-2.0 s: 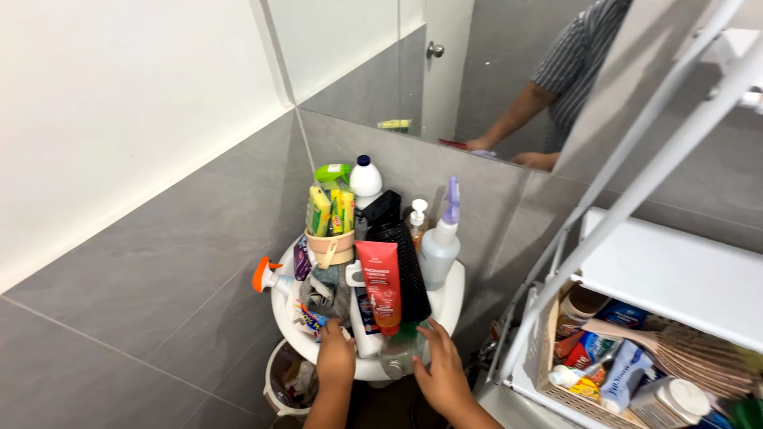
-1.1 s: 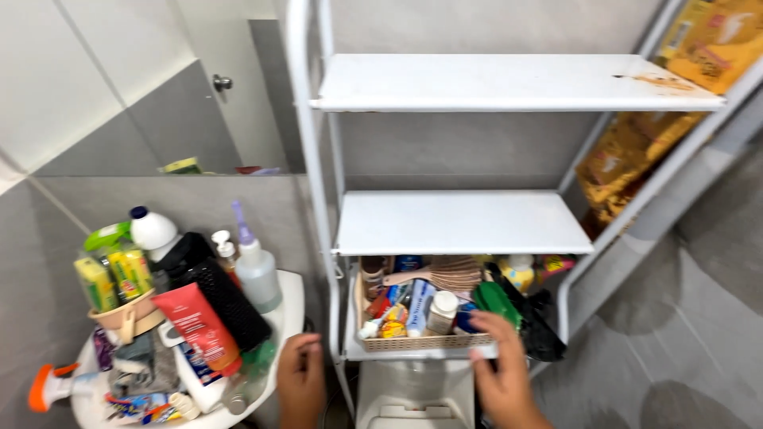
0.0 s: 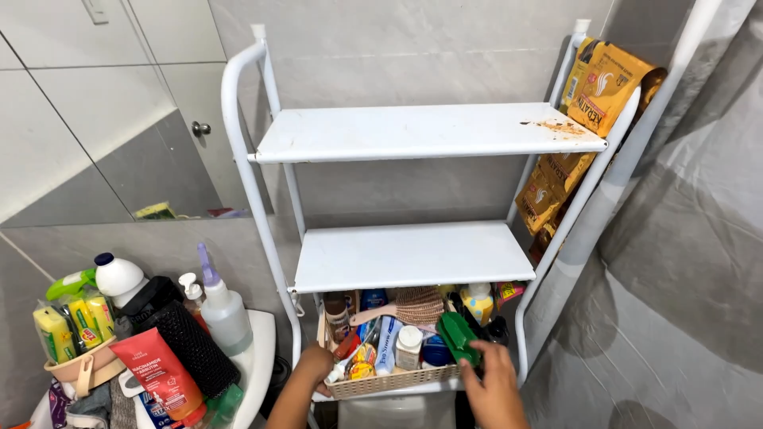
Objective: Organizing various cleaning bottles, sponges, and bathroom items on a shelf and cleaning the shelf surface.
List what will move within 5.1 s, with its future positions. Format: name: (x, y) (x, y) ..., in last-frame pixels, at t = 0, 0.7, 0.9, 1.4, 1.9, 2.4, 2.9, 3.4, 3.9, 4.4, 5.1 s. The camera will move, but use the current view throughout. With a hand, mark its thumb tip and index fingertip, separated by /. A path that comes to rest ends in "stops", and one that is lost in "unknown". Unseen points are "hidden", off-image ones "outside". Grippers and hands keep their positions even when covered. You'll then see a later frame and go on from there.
beige basket of toiletries: (393, 346) (389, 354) (389, 348) (390, 341) (391, 351) (387, 384) (388, 407) outside outside outside outside
yellow cleaning cloth: hidden (438, 286) (438, 286) (432, 283) (440, 282) (454, 289) (449, 298) (456, 326) (415, 357) (366, 358) (380, 428)
black cloth: (491, 330) (493, 348) (495, 367) (493, 372) (492, 376) (498, 411) outside outside outside outside outside
left hand: (332, 359)/(335, 358) (324, 372)/(326, 363) (327, 366)/(327, 360) (329, 363)/(331, 356) (325, 374)/(327, 366) (316, 414)/(322, 406) outside outside outside outside outside
right hand: (462, 360)/(473, 339) (505, 342)/(499, 343) (456, 308)/(451, 292) (451, 298)/(445, 285) (445, 308)/(447, 290) (444, 330)/(450, 311) (444, 328)/(449, 324) (446, 353)/(452, 352) (416, 388)/(412, 394) (367, 398)/(361, 404) outside

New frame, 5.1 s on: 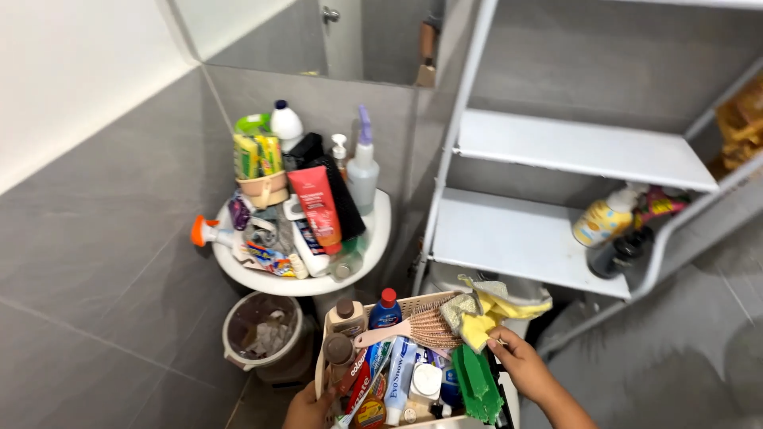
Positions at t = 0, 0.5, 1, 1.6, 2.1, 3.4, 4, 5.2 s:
beige basket of toiletries: (408, 367) (453, 394) (464, 384) (462, 395) stops
yellow cleaning cloth: (491, 310) (523, 360) (516, 354) (508, 363) (527, 359) (485, 364) (494, 306) (603, 260)
black cloth: (526, 407) outside (539, 426) outside outside (478, 428) (503, 398) (503, 398)
black pump bottle: (618, 254) (618, 254) (618, 254) (618, 254) (618, 254) (618, 254) (618, 254) (579, 276)
left hand: (333, 387)/(332, 372) (397, 399)/(396, 388) (419, 390)/(422, 389) (421, 411)/(393, 395) outside (435, 378)/(451, 383) (467, 295)/(472, 280) (622, 228)/(604, 221)
right hand: (488, 343)/(485, 346) (519, 384)/(521, 389) (514, 370)/(517, 377) (510, 381)/(513, 385) (526, 381)/(526, 385) (498, 396)/(499, 403) (598, 295)/(603, 291) (577, 266)/(587, 258)

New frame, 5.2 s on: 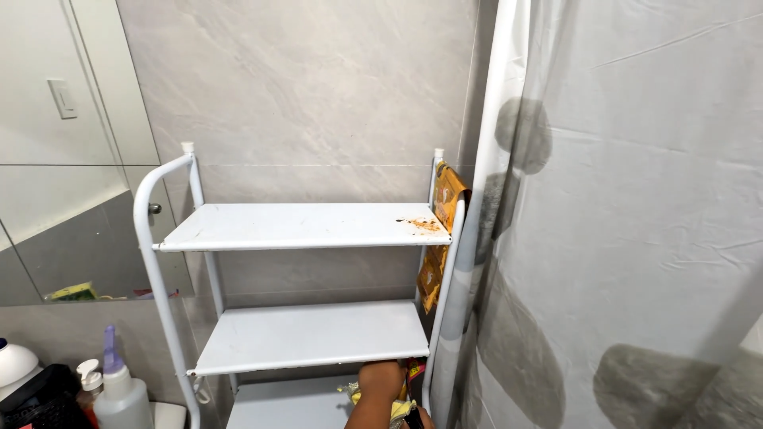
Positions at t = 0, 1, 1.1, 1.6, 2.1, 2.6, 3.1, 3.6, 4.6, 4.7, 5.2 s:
yellow cleaning cloth: (399, 409) outside outside outside outside outside outside outside outside outside outside
black pump bottle: (414, 417) outside outside outside outside outside hidden hidden hidden hidden hidden
pink Palmolive sachet strip: (415, 371) (415, 371) (415, 371) (415, 371) (415, 371) (415, 371) (415, 371) (405, 362) (361, 357) (348, 367) (307, 388)
left hand: (408, 369)/(396, 363) outside outside outside outside outside outside (327, 404)/(330, 393) (353, 378)/(358, 376) (341, 371)/(351, 376) (321, 380)/(339, 385)
right hand: (406, 408)/(415, 395) outside outside outside outside outside (404, 349)/(415, 355) (412, 353)/(406, 373) (367, 371)/(371, 369) (356, 390)/(359, 383) (405, 323)/(399, 299)

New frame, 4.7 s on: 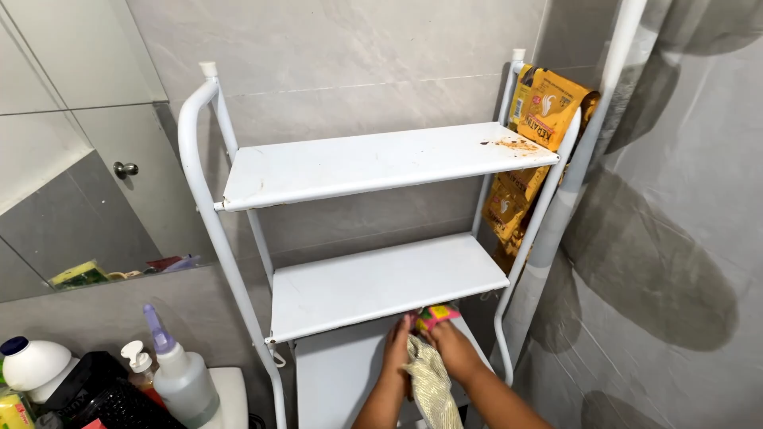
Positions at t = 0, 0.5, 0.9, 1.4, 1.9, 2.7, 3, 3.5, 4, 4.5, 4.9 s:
yellow cleaning cloth: (432, 384) (387, 383) (429, 354) (476, 321) (450, 314) (413, 348) (395, 355) (366, 366) outside outside outside
pink Palmolive sachet strip: (435, 317) (414, 349) (477, 325) (550, 271) (543, 252) (578, 351) (465, 349) (393, 366) hidden outside outside
gold keratin sachet strip: (542, 133) (542, 133) (540, 141) (537, 154) (561, 108) (483, 265) (453, 264) (433, 257) (438, 297) (479, 423) outside
yellow-gold sachet strip: (520, 101) (520, 101) (520, 101) (520, 101) (520, 101) (520, 101) (519, 153) (546, 113) (632, 103) (478, 371) (425, 425)
left hand: (406, 318)/(412, 320) (400, 332)/(416, 333) (457, 294)/(469, 292) (503, 249)/(514, 249) (487, 196)/(499, 230) (480, 272)/(482, 269) (443, 279)/(437, 298) (414, 276)/(395, 299) (409, 340)/(410, 321) outside/(453, 396) outside
right hand: (428, 334)/(426, 327) (523, 270)/(505, 243) (576, 98)/(624, 81) (545, 101)/(575, 116) (621, 27)/(614, 29) (498, 118)/(480, 114) (528, 74)/(563, 78) (602, 22)/(598, 39) outside/(717, 3) (531, 373)/(502, 379) outside

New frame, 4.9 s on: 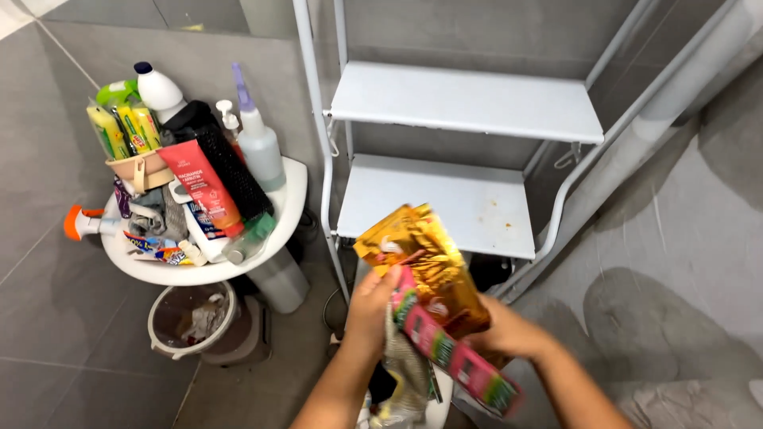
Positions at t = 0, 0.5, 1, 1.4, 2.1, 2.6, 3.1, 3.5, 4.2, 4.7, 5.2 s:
yellow cleaning cloth: (403, 375) (374, 388) (379, 399) (373, 402) (407, 373) (448, 310) (422, 247) (388, 240) (371, 230) (380, 237) (391, 228)
pink Palmolive sachet strip: (451, 346) (413, 358) (385, 348) (385, 353) (376, 399) (376, 399) hidden hidden hidden hidden hidden
gold keratin sachet strip: (427, 268) (420, 320) (405, 328) (406, 328) (391, 329) stops
yellow-gold sachet strip: (435, 256) (424, 317) (409, 327) (410, 329) hidden hidden hidden hidden hidden hidden hidden
left hand: (400, 273)/(413, 275) (378, 319)/(387, 329) (379, 367)/(383, 370) (373, 370)/(368, 374) (382, 326)/(396, 337) (396, 283)/(404, 277) (362, 239)/(347, 211) (351, 205)/(360, 205) (356, 240)/(364, 199) (353, 206)/(352, 216) (381, 240)/(376, 206)
right hand: (463, 332)/(451, 291) (419, 359)/(426, 331) (407, 369)/(418, 344) (423, 364)/(427, 347) (412, 400)/(412, 363) (493, 294)/(480, 287) (474, 253)/(463, 232) (426, 237)/(423, 221) (388, 231)/(388, 204) (408, 206)/(420, 207) (403, 208)/(408, 207)

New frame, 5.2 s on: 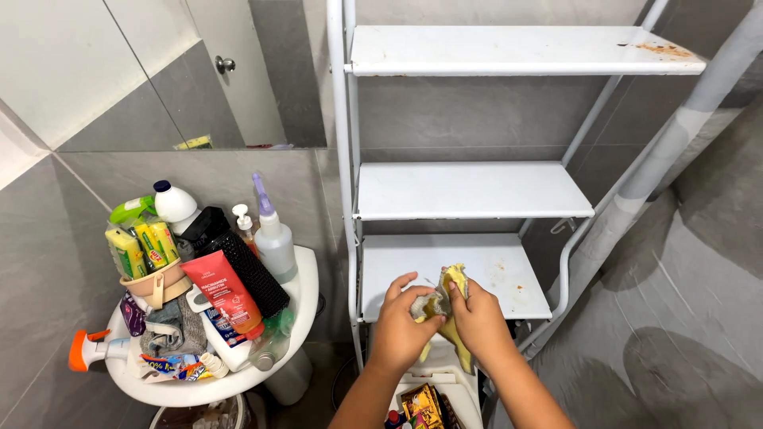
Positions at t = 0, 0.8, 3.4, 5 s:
yellow cleaning cloth: (444, 304) (433, 282) hidden (557, 368)
white water dipper: hidden hidden (566, 338) (597, 345)
left hand: (438, 316)/(428, 285) (424, 286)/(437, 287) unknown
right hand: (452, 284)/(451, 282) (443, 303)/(426, 289) (575, 361)/(573, 371) (594, 383)/(599, 389)

